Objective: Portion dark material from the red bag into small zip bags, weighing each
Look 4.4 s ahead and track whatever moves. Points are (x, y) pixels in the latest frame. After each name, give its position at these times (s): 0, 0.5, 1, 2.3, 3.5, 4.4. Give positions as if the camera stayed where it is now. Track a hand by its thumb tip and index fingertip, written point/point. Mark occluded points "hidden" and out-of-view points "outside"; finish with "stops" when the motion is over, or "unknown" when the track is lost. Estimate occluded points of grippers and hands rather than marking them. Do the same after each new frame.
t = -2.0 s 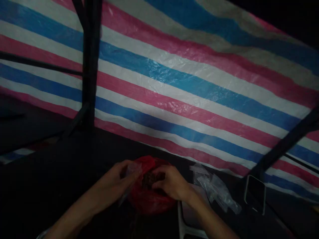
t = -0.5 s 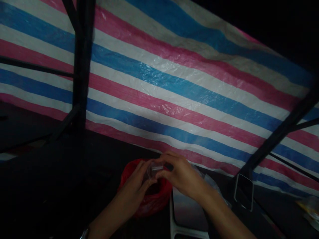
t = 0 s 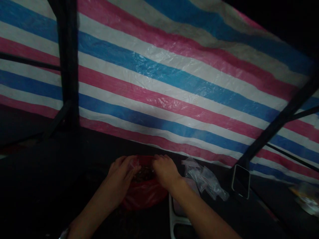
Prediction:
small clear zip bag: (133, 167) (124, 172) (136, 167) (118, 166) (138, 164) (139, 162)
small clear scoop cup: (149, 169) (144, 174) (148, 163) hidden (145, 158) hidden
left hand: (139, 165)/(139, 160) (133, 154)/(133, 156) (140, 166)/(143, 154) (128, 160)/(125, 155) (141, 166)/(145, 156) (140, 167)/(134, 142)
right hand: (157, 168)/(150, 169) (141, 180)/(134, 177) (148, 165)/(141, 157) (146, 175)/(136, 171) (148, 159)/(134, 153) (148, 161)/(144, 167)

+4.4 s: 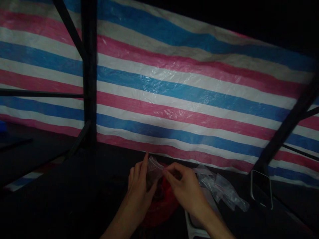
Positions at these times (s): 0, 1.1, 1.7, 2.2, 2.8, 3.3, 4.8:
small clear zip bag: (154, 173) (137, 184) (132, 184) (138, 177) (157, 182) (160, 181) (209, 205)
small clear scoop cup: hidden hidden (150, 185) (160, 180) (165, 175) (166, 174) hidden
left hand: (154, 178)/(147, 154) (144, 180)/(138, 180) (142, 180)/(136, 178) (141, 179)/(140, 167) (162, 182)/(162, 171) (165, 181)/(165, 169) (189, 180)/(187, 173)
right hand: (162, 171)/(159, 177) (164, 193)/(156, 191) (152, 194)/(147, 194) (160, 181)/(157, 179) (166, 179)/(157, 173) (168, 176)/(157, 169) (208, 187)/(206, 183)

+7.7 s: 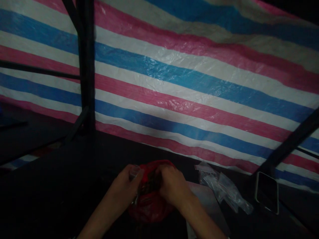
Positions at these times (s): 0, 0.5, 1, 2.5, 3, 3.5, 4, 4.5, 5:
small clear zip bag: hidden (135, 170) (159, 171) hidden (205, 205) (206, 203) (206, 200) (200, 194) (203, 194)
small clear scoop cup: hidden (162, 170) (166, 168) (156, 178) hidden hidden hidden hidden hidden
red plastic bag of dark material: (151, 193) (151, 193) (151, 193) (155, 189) (160, 183) (157, 182) stops
right hand: (165, 186)/(153, 179) (165, 177)/(161, 168) (174, 172)/(155, 165) (181, 181)/(182, 171) (197, 181)/(190, 179) (218, 189)/(214, 189) (211, 190)/(210, 186) (209, 182)/(209, 177) (205, 184)/(206, 182)

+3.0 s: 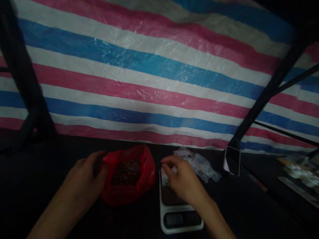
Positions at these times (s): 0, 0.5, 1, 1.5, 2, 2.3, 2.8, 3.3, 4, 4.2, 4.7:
small clear zip bag: (169, 185) (175, 183) (170, 181) (165, 177) (168, 176) (166, 151) (158, 155) stops
small clear zip bag: hidden hidden hidden hidden hidden hidden (178, 151) (152, 162) (108, 170) (108, 168) (103, 185)
right hand: (165, 166)/(159, 165) (186, 168)/(184, 169) (175, 170)/(175, 167) (173, 164)/(175, 159) (169, 166)/(171, 164) (170, 143)/(170, 140) (179, 150)/(177, 150) (155, 163)/(153, 166) (139, 170)/(134, 164) (133, 172)/(131, 165) (132, 177)/(124, 175)

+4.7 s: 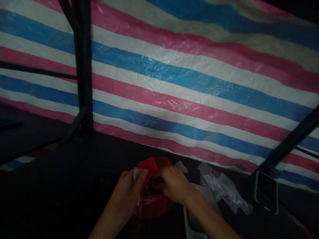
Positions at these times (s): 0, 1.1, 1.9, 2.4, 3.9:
small clear zip bag: (138, 191) (156, 178) (141, 179) (132, 179) hidden
small clear scoop cup: hidden (163, 173) (155, 174) stops
left hand: (148, 169)/(147, 180) (160, 187)/(163, 178) unknown
right hand: (160, 186)/(152, 182) (168, 175)/(156, 168) (164, 173)/(154, 168) (153, 183)/(147, 177) (163, 174)/(155, 171)

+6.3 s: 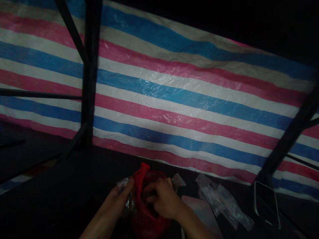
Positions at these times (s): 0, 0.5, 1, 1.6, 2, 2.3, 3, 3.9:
small clear zip bag: (139, 188) (138, 189) (142, 190) (156, 191) (189, 204) (205, 219) (207, 220) (202, 217)
small clear scoop cup: (160, 177) (158, 179) (150, 177) (149, 184) (148, 189) stops
right hand: (149, 202)/(140, 200) (159, 183)/(151, 177) (155, 178)/(144, 169) (160, 188)/(158, 192) (194, 190)/(191, 199) (209, 203)/(207, 211) (224, 196)/(218, 202) (202, 196)/(198, 206)

